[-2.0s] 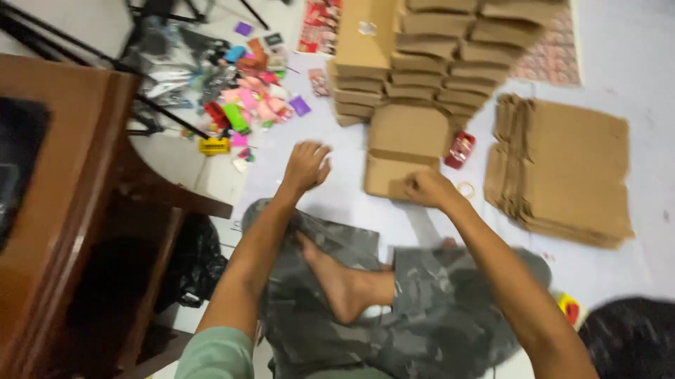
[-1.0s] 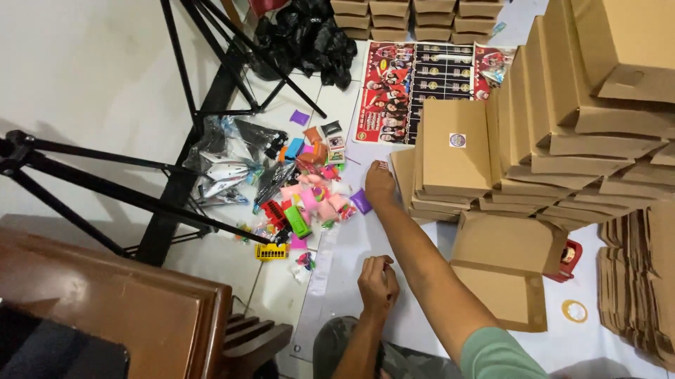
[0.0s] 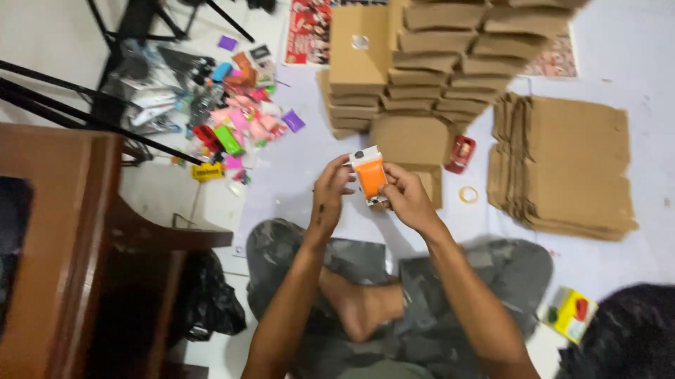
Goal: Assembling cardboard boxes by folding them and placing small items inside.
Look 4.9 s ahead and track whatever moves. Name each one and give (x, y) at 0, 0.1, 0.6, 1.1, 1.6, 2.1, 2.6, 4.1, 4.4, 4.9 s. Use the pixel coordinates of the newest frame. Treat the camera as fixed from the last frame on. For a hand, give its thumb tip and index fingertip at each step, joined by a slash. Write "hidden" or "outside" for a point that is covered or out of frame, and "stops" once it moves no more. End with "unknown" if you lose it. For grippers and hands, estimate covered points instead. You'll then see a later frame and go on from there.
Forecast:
small orange packet with card: (370, 176) (394, 193) (505, 247) (522, 256) (530, 250) (567, 265) (617, 276) (598, 294) (603, 307) (608, 366)
black plastic bag: (631, 337) (631, 337) (631, 337) (631, 337) (631, 337) (631, 337) (631, 337) (662, 367) outside (621, 349)
left hand: (343, 170)/(345, 156) (394, 186)/(392, 179) (531, 250)/(516, 250) (559, 253)/(533, 276) (554, 249)/(537, 271) (596, 270)/(579, 279) (620, 274)/(608, 269) (588, 280)/(576, 276) (595, 292)/(583, 289) (586, 348)/(569, 349)
right hand: (378, 189)/(363, 169) (404, 207)/(390, 184) (481, 245)/(478, 245) (491, 258)/(487, 252) (505, 253)/(494, 253) (538, 267)/(526, 267) outside outside outside outside/(551, 374)

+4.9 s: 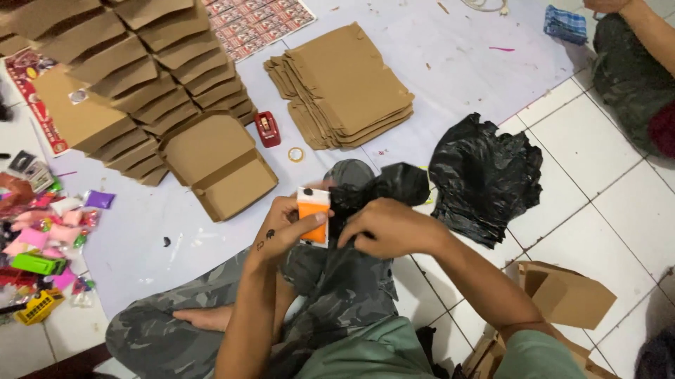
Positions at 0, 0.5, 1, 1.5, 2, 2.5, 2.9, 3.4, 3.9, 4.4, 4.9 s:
small orange packet with card: (313, 216) (225, 237) (174, 246) (166, 237) (173, 239) (160, 242) (136, 252) (85, 269) (253, 168) (307, 196) (270, 213)
black plastic bag: (378, 192) (292, 216) (232, 245) (217, 224) (217, 218) (212, 234) (224, 193) (169, 179) (261, 154) (311, 130) (290, 155)
left hand: (327, 211)/(328, 220) (237, 234)/(247, 227) (183, 243)/(195, 238) (170, 225)/(182, 222) (180, 226)/(194, 223) (165, 232)/(177, 232) (140, 240)/(157, 244) (99, 246)/(109, 248) (262, 175)/(271, 165) (316, 205)/(306, 210) (283, 223)/(285, 210)
right hand: (355, 236)/(337, 246) (335, 215)/(332, 199) (281, 244)/(279, 227) (246, 265)/(255, 225) (244, 210)/(253, 175) (237, 230)/(228, 227) (260, 157)/(265, 150) (233, 150)/(226, 155) (327, 136)/(315, 130) (389, 136)/(380, 107) (357, 177)/(349, 160)

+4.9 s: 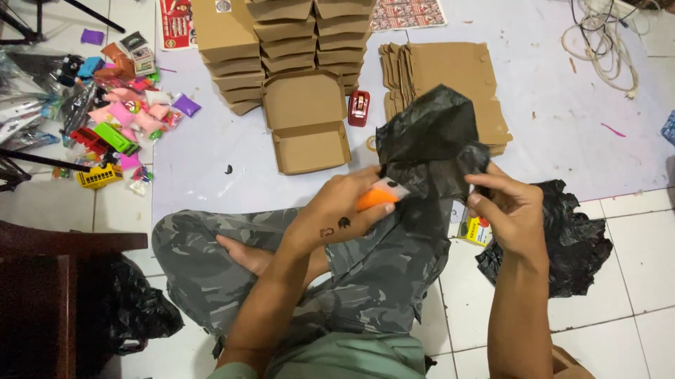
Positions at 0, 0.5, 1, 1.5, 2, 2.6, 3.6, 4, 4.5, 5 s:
black plastic bag: (432, 153) (445, 166) (406, 175) (379, 176) (384, 171) (402, 218) (379, 176) (373, 161) (368, 142) (373, 145)
left hand: (394, 212)/(390, 198) (432, 188)/(431, 183) (439, 207)/(425, 182) (387, 203)/(375, 160) (356, 186)/(343, 179) (387, 193)/(354, 184) (365, 150)/(373, 116) (348, 130)/(362, 108) (354, 123)/(349, 92) (354, 127)/(354, 143)
right hand: (469, 199)/(472, 180) (465, 230)/(449, 199) (399, 296)/(378, 264) (424, 286)/(401, 252) (440, 181)/(426, 159) (479, 234)/(467, 217) (381, 153)/(377, 123) (397, 134)/(369, 111) (373, 137)/(382, 85) (396, 141)/(385, 98)

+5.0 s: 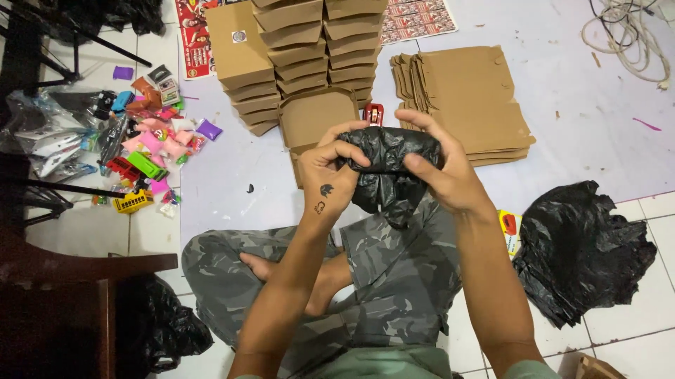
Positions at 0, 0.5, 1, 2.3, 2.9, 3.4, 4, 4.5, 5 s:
brown cardboard box with hinged lid: (314, 126) (314, 126) (314, 126) (314, 126) (314, 126) (314, 126) (314, 126) (323, 141) (323, 142)
black plastic bag: (388, 163) (395, 152) (407, 154) (325, 142) (325, 153) (332, 158) (328, 164) stops
left hand: (368, 147)/(369, 163) (384, 152)/(367, 108) (403, 160)/(402, 134) (299, 140)/(313, 151) (319, 152)/(315, 148) (327, 161)/(326, 147) (287, 181)/(286, 178) (296, 182)/(292, 176) (290, 186)/(291, 180)
right hand: (411, 159)/(397, 117) (396, 164)/(394, 135) (423, 162)/(416, 123) (341, 125)/(339, 147) (336, 139)/(336, 157) (336, 162)/(334, 154) (372, 170)/(378, 159) (364, 175)/(365, 168) (366, 175)/(374, 166)

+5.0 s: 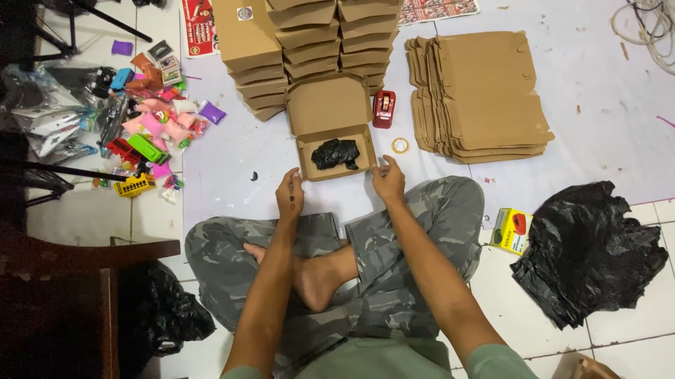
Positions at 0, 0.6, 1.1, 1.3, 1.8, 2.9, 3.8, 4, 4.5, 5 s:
brown cardboard box with hinged lid: (332, 130) (332, 130) (332, 130) (332, 130) (332, 130) (332, 130) (333, 134) (332, 148) (323, 159) (321, 159)
black plastic bag: (335, 154) (335, 154) (335, 154) (335, 154) (335, 154) (335, 154) (335, 154) (338, 169) (333, 183) (335, 183)
left hand: (296, 176)/(297, 170) (298, 176)/(297, 172) (290, 182)/(292, 179) (292, 185)/(294, 182) (295, 189)/(300, 189) (298, 200)/(306, 199) (297, 146)/(293, 138) (300, 155)/(298, 152) (286, 172)/(292, 173) (286, 176)/(292, 183)
right hand: (375, 167)/(384, 157) (380, 165)/(381, 160) (393, 159)/(396, 152) (406, 146)/(411, 137) (396, 147)/(395, 143) (402, 156)/(399, 153) (368, 166)/(373, 156) (371, 170)/(375, 163) (365, 180)/(366, 178) (375, 174)/(382, 185)

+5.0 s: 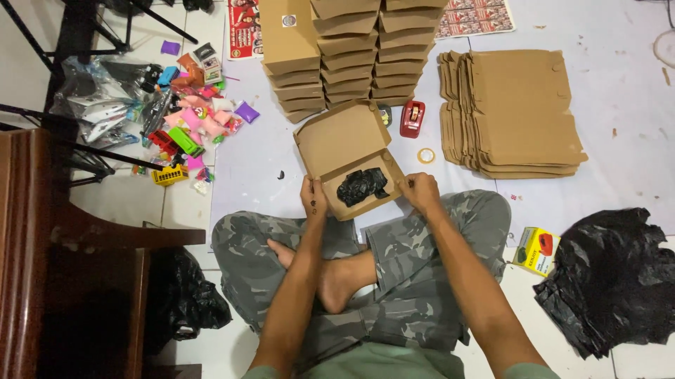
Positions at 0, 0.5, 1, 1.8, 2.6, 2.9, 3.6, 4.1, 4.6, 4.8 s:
brown cardboard box with hinged lid: (350, 162) (346, 162) (348, 162) (341, 155) (292, 164) (346, 161) (388, 147) (399, 170) (406, 176) (401, 178)
black plastic bag: (362, 186) (359, 186) (362, 185) (354, 192) (304, 200) (349, 194) (380, 186) (385, 190) (392, 198) hidden
left hand: (315, 176)/(321, 183) (312, 178)/(317, 188) (313, 181)/(320, 185) (292, 167)/(297, 164) (249, 179)/(247, 172) (292, 166)/(300, 167) (329, 168)/(313, 132) (320, 164)/(322, 143) (328, 168)/(310, 141) (327, 162)/(323, 145)
right hand: (402, 181)/(408, 192) (399, 188)/(403, 192) (402, 183)/(406, 190) (377, 161)/(374, 148) (381, 140)/(370, 138) (387, 153)/(387, 155) (437, 144)/(429, 134) (471, 149)/(461, 149) (488, 143)/(446, 145) (497, 147)/(452, 147)

